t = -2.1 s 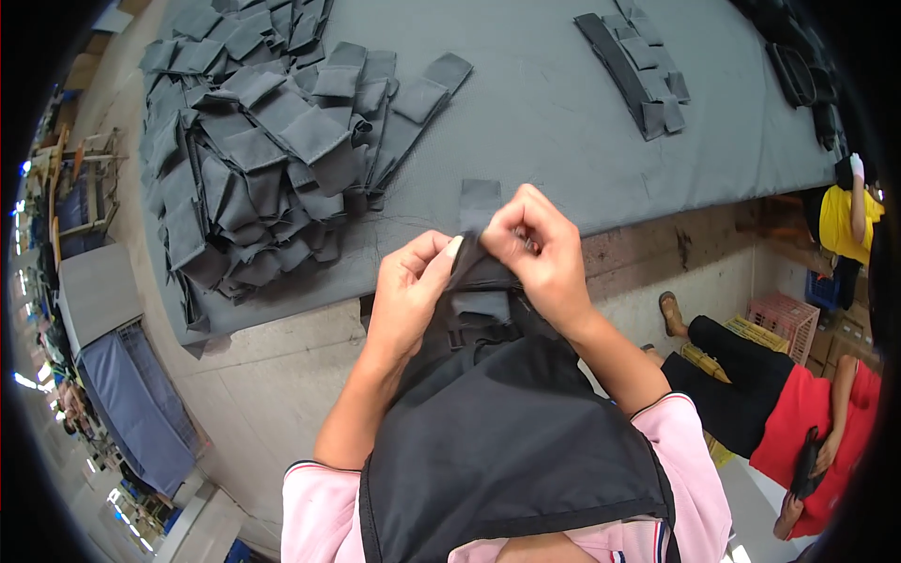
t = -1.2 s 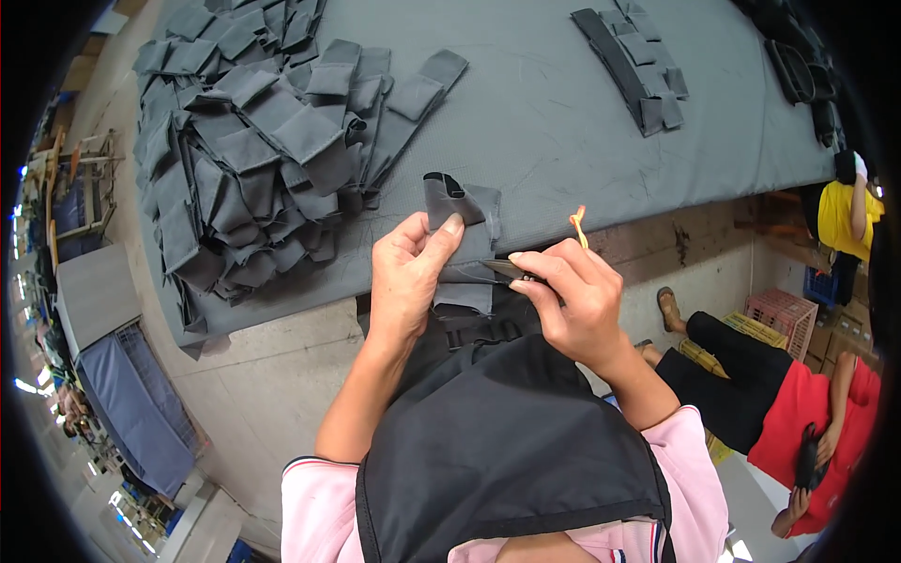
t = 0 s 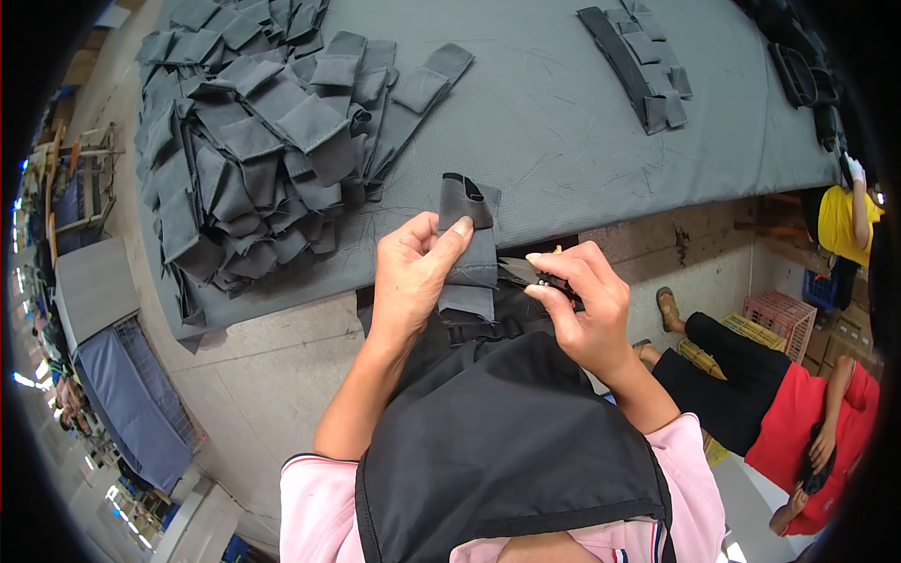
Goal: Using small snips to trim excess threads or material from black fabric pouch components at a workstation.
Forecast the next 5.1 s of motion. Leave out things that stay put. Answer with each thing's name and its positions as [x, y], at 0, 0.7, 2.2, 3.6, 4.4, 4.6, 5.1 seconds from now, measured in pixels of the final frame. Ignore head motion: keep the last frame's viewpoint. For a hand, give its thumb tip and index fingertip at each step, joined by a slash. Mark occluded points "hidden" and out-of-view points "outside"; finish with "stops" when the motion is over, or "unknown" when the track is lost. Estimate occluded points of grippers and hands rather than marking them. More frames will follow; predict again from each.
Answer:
small black thread snips: [535, 274] [520, 278] [587, 287] hidden hidden hidden [519, 235]
dark gray fabric pouch strip: [469, 249] [473, 248] [347, 228] hidden hidden hidden [199, 171]
dark gray fabric pouch strip: [619, 68] [619, 68] [619, 68] [495, 151] [477, 203] [468, 244] [461, 264]
left hand: [467, 219]/[466, 238] [470, 221]/[466, 241] [309, 213]/[324, 189] [525, 177]/[524, 139] [497, 207]/[508, 192] [491, 184]/[483, 211] [432, 186]/[457, 225]
right hand: [528, 285]/[534, 260] [522, 291]/[525, 261] [551, 253]/[559, 226] [532, 210]/[538, 182] [539, 220]/[533, 186] [529, 247]/[517, 220] [525, 253]/[527, 212]

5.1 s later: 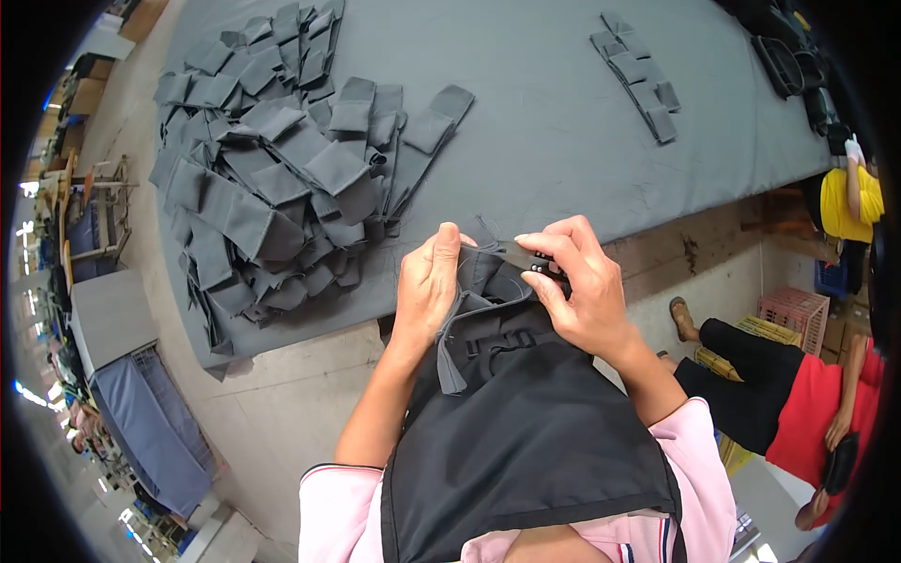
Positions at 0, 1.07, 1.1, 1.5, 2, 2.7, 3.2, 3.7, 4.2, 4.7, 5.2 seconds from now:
small black thread snips: [525, 259] [488, 305] [488, 305] [486, 312] [486, 314] [535, 324] [592, 306] [531, 274] [526, 286] [527, 289] [514, 266]
dark gray fabric pouch strip: [476, 289] [460, 314] [460, 315] [462, 320] [461, 318] [477, 296] [488, 274] [486, 251] [484, 240] [489, 240] [457, 236]
left hand: [445, 220]/[470, 253] [463, 237]/[483, 285] [465, 238]/[484, 285] [471, 244]/[487, 291] [467, 246]/[483, 289] [470, 252]/[469, 272] [468, 251]/[457, 253] [484, 312]/[477, 253] [484, 297]/[475, 250] [489, 304]/[481, 246] [456, 241]/[452, 214]
right hand: [531, 274]/[530, 238] [529, 289]/[507, 279] [527, 291]/[509, 282] [515, 305]/[503, 300] [515, 308]/[505, 298] [505, 322]/[503, 285] [545, 306]/[531, 296] [530, 278]/[507, 255] [546, 298]/[537, 272] [548, 293]/[550, 281] [491, 282]/[499, 247]

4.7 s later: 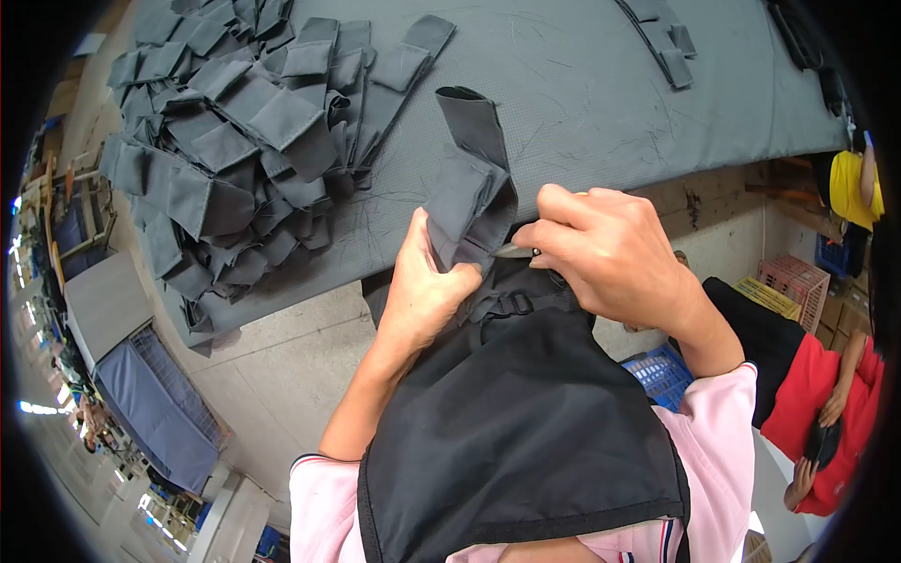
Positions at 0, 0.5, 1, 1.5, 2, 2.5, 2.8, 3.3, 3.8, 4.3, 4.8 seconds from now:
small black thread snips: [521, 252] [505, 224] [500, 274] [491, 284] [488, 287] [495, 242] [470, 242] [519, 254] [504, 236] [507, 235] [458, 273]
dark gray fabric pouch strip: [473, 194] [431, 188] [426, 178] [425, 185] [427, 185] [419, 171] [419, 175] [413, 177] [419, 181] [428, 187] [418, 215]
left hand: [476, 269]/[466, 198] [432, 195]/[431, 162] [373, 167]/[454, 155] [375, 177]/[458, 163] [379, 179]/[461, 164] [392, 188]/[459, 167] [391, 192]/[455, 167] [371, 187]/[419, 154] [388, 196]/[433, 171] [401, 202]/[425, 185] [416, 204]/[449, 221]
right hand: [547, 256]/[549, 244] [478, 243]/[486, 201] [494, 280]/[505, 251] [487, 297]/[498, 266] [490, 294]/[505, 280] [497, 250]/[502, 222] [481, 255]/[488, 234] [507, 264]/[525, 240] [515, 246]/[525, 227] [506, 242]/[514, 220] [473, 273]/[470, 251]

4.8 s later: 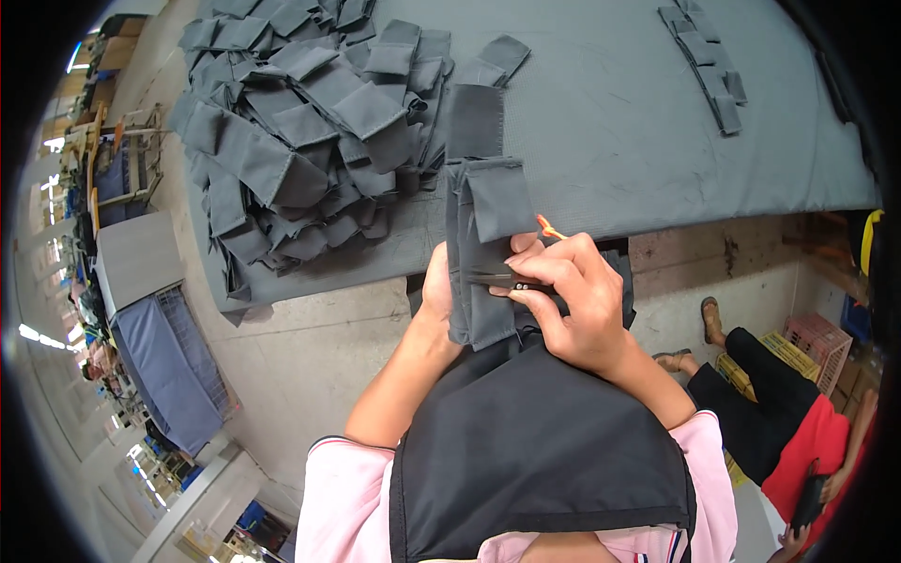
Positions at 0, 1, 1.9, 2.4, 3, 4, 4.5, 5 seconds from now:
small black thread snips: [510, 280] [529, 275] [585, 239] [589, 238] [582, 246] [594, 179] [613, 191] [625, 217]
dark gray fabric pouch strip: [480, 221] [494, 218] [503, 233] [507, 249] [508, 253] [526, 258] [530, 266] [529, 285]
left hand: [479, 211]/[508, 231] [491, 220]/[539, 204] [480, 213]/[513, 199] [485, 226]/[518, 221] [490, 230]/[523, 225] [511, 198]/[554, 197] [526, 190]/[566, 175] [545, 216]/[575, 205]
right hand: [522, 283]/[525, 261] [522, 295]/[520, 268] [575, 248]/[587, 217] [578, 246]/[586, 215] [578, 252]/[586, 228] [563, 193]/[564, 172] [620, 199]/[619, 165] [639, 225]/[637, 194]

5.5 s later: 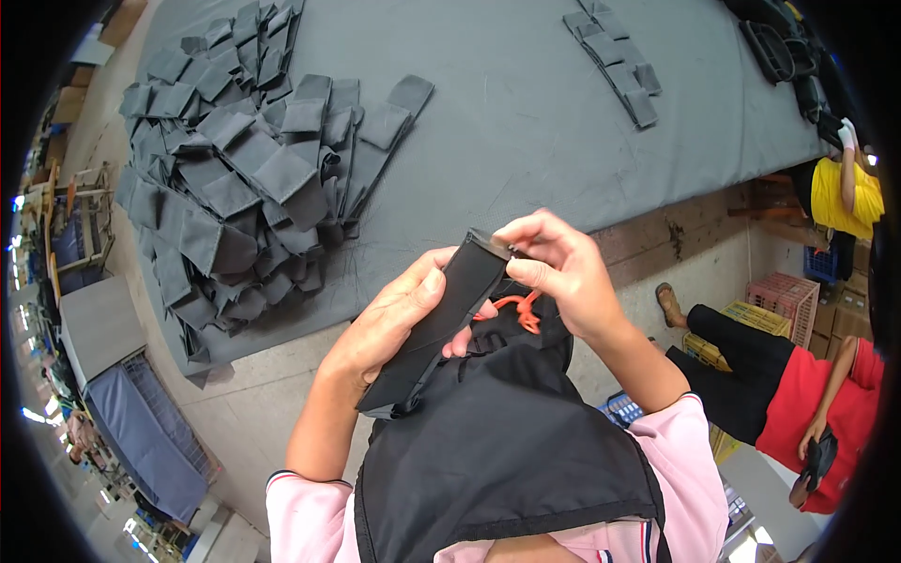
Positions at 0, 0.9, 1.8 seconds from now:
small black thread snips: [504, 249] [516, 279] [512, 279]
dark gray fabric pouch strip: [439, 324] [446, 360] [458, 296]
left hand: [443, 264]/[474, 244] [469, 310]/[500, 293] [478, 318]/[482, 261]
right hand: [516, 258]/[504, 233] [546, 282]/[528, 264] [524, 295]/[508, 267]

